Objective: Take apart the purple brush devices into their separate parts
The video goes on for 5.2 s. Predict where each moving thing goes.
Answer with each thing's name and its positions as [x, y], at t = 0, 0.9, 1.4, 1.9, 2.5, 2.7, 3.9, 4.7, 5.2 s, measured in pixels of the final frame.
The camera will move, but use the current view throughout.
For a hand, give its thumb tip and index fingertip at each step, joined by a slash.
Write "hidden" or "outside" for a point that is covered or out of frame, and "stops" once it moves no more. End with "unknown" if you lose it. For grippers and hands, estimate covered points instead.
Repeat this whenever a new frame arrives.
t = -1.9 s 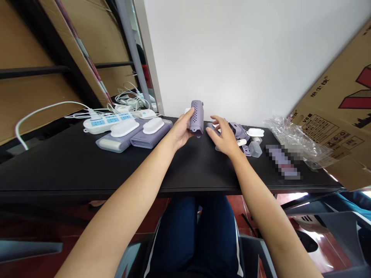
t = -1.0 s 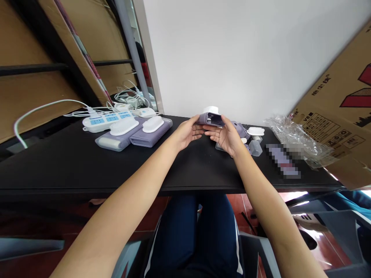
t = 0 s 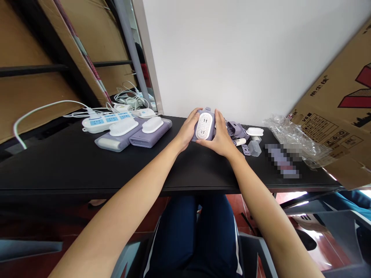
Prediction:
purple perforated brush housing: [205, 126] [203, 131] [206, 124] [205, 116] [210, 117] [209, 118] [206, 116] [197, 128] [204, 135]
white oval brush head: [204, 126] [204, 126] [212, 119] [216, 119] [219, 123] [218, 124] [216, 121] [235, 116] [225, 121]
left hand: [200, 113]/[204, 110] [201, 114]/[205, 118] [204, 113]/[210, 117] [210, 119]/[209, 108] [213, 123]/[212, 110] [214, 123]/[212, 111] [211, 119]/[208, 110] [196, 117]/[194, 121] [199, 124]/[199, 124]
right hand: [195, 142]/[213, 108] [196, 139]/[209, 112] [203, 130]/[217, 107] [211, 121]/[213, 119] [214, 122]/[215, 120] [214, 121]/[214, 121] [206, 126]/[206, 126] [224, 117]/[228, 118] [213, 127]/[219, 125]

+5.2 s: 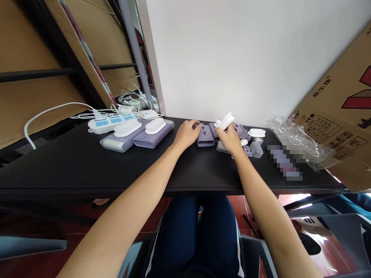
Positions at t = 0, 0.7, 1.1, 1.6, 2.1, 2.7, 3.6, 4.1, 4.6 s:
white oval brush head: [226, 122] [213, 125] [214, 130] [213, 129] [216, 131] stops
purple brush body with white brush head: [154, 132] [154, 132] [149, 136] [176, 131] [176, 131] [202, 121] [204, 123] [190, 113] [198, 118]
clear plastic cap: hidden hidden hidden hidden hidden [219, 117] [223, 121] [241, 117] [231, 126]
small white lint roller: hidden hidden hidden hidden hidden [216, 116] [221, 121] [203, 106] [212, 114]
purple end piece with button hole: hidden hidden hidden hidden hidden [213, 118] [216, 121] [198, 108] [207, 115]
left hand: [200, 125]/[201, 125] [202, 122]/[204, 127] [171, 123]/[165, 119] [184, 126]/[184, 114] [186, 133]/[179, 115] [204, 131]/[206, 103] [207, 134]/[209, 112] [196, 123]/[189, 100] [202, 128]/[199, 107]
right hand: [215, 128]/[221, 126] [211, 131]/[215, 127] [215, 135]/[220, 130] [214, 128]/[217, 126] [215, 128]/[216, 127] [221, 121]/[223, 115] [219, 121]/[223, 117] [239, 116]/[241, 115] [228, 125]/[231, 120]

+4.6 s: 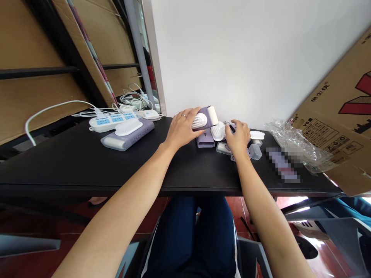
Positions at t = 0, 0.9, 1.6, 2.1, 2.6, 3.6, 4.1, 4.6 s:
purple brush body with white brush head: [199, 120] [199, 115] [201, 116] [202, 116] [200, 116] [187, 108] [176, 107] [177, 113]
small white lint roller: [212, 116] [222, 126] [224, 127] [224, 127] [222, 125] [240, 118] [209, 131] [205, 133]
purple end piece with button hole: [208, 117] [217, 120] [219, 123] [219, 123] [218, 122] [198, 105] [187, 121] [188, 124]
left hand: [202, 129]/[200, 108] [201, 122]/[210, 113] [202, 124]/[213, 115] [201, 124]/[212, 115] [201, 123]/[209, 114] [194, 117]/[186, 96] [180, 103]/[171, 100] [174, 100]/[176, 109]
right hand: [228, 127]/[231, 122] [221, 121]/[214, 124] [222, 124]/[218, 127] [221, 122]/[217, 126] [218, 123]/[214, 122] [239, 116]/[238, 113] [205, 137]/[208, 124] [206, 139]/[201, 128]

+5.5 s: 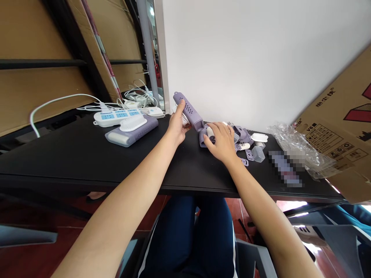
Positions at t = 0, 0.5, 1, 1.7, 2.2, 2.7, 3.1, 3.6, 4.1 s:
purple brush body with white brush head: [187, 112] [208, 111] [201, 115] [190, 121] [188, 122] [189, 122] [181, 115] [183, 129] [186, 138]
purple end piece with button hole: [198, 124] [222, 123] [215, 130] [204, 137] [203, 137] [206, 137] [205, 138] [219, 129] [229, 125]
metal coil spring: hidden hidden hidden hidden hidden hidden hidden [198, 124] [212, 122]
small purple slotted plate: hidden hidden hidden hidden hidden hidden hidden [183, 124] [197, 121]
left hand: [183, 97]/[186, 106] [200, 102]/[196, 105] [185, 96]/[188, 103] [177, 101]/[182, 110] [175, 98]/[182, 110] [175, 101]/[181, 111] [163, 103]/[168, 110] unknown
right hand: [205, 135]/[206, 125] [213, 129]/[218, 123] [211, 129]/[214, 131] [202, 138]/[205, 137] [201, 137]/[204, 136] [203, 137]/[205, 136] [203, 136]/[205, 135] [216, 128]/[219, 131] [231, 120]/[229, 129]

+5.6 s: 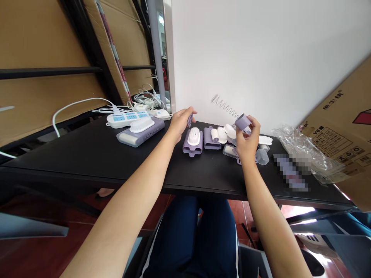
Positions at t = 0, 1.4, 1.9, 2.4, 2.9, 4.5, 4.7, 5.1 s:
purple brush body with white brush head: [194, 141] [194, 141] [194, 141] [194, 141] [198, 143] [195, 123] [203, 121] [198, 112]
purple end piece with button hole: [243, 123] [222, 129] [247, 123] [241, 125] [237, 132] stops
metal coil spring: [225, 107] [204, 104] [206, 101] [229, 128] [224, 133] stops
small purple slotted plate: [190, 120] hidden [219, 131] stops
left hand: [194, 106]/[195, 113] [221, 121]/[220, 121] [210, 112]/[208, 114] [224, 133]/[222, 132] [205, 123]/[205, 127] [187, 99]/[195, 108] [197, 102]/[207, 110] [209, 120]/[195, 95]
right hand: [238, 129]/[246, 117] [217, 133]/[220, 128] [247, 124]/[244, 122] [241, 127]/[243, 125] [239, 130]/[244, 126] [189, 133]/[202, 116] [196, 131]/[213, 115] [210, 121]/[204, 117]

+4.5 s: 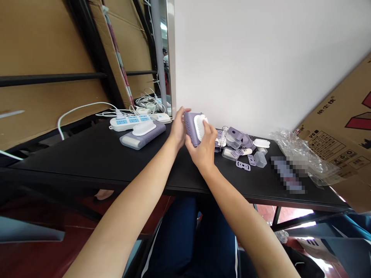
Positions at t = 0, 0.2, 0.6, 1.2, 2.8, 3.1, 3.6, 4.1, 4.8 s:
purple brush body with white brush head: [196, 127] [203, 126] [199, 118] [208, 131] [195, 123] [197, 127] [198, 127] [199, 129] [196, 130]
left hand: [187, 104]/[196, 112] [197, 107]/[207, 114] [208, 124]/[196, 100] [218, 150]/[206, 113] [191, 110]/[195, 104] [198, 111]/[201, 113] [206, 118]/[205, 113] stops
right hand: [190, 137]/[202, 120] [196, 134]/[213, 119] [209, 125]/[204, 121] [217, 121]/[205, 127] [196, 131]/[201, 131] [193, 137]/[200, 136] stops

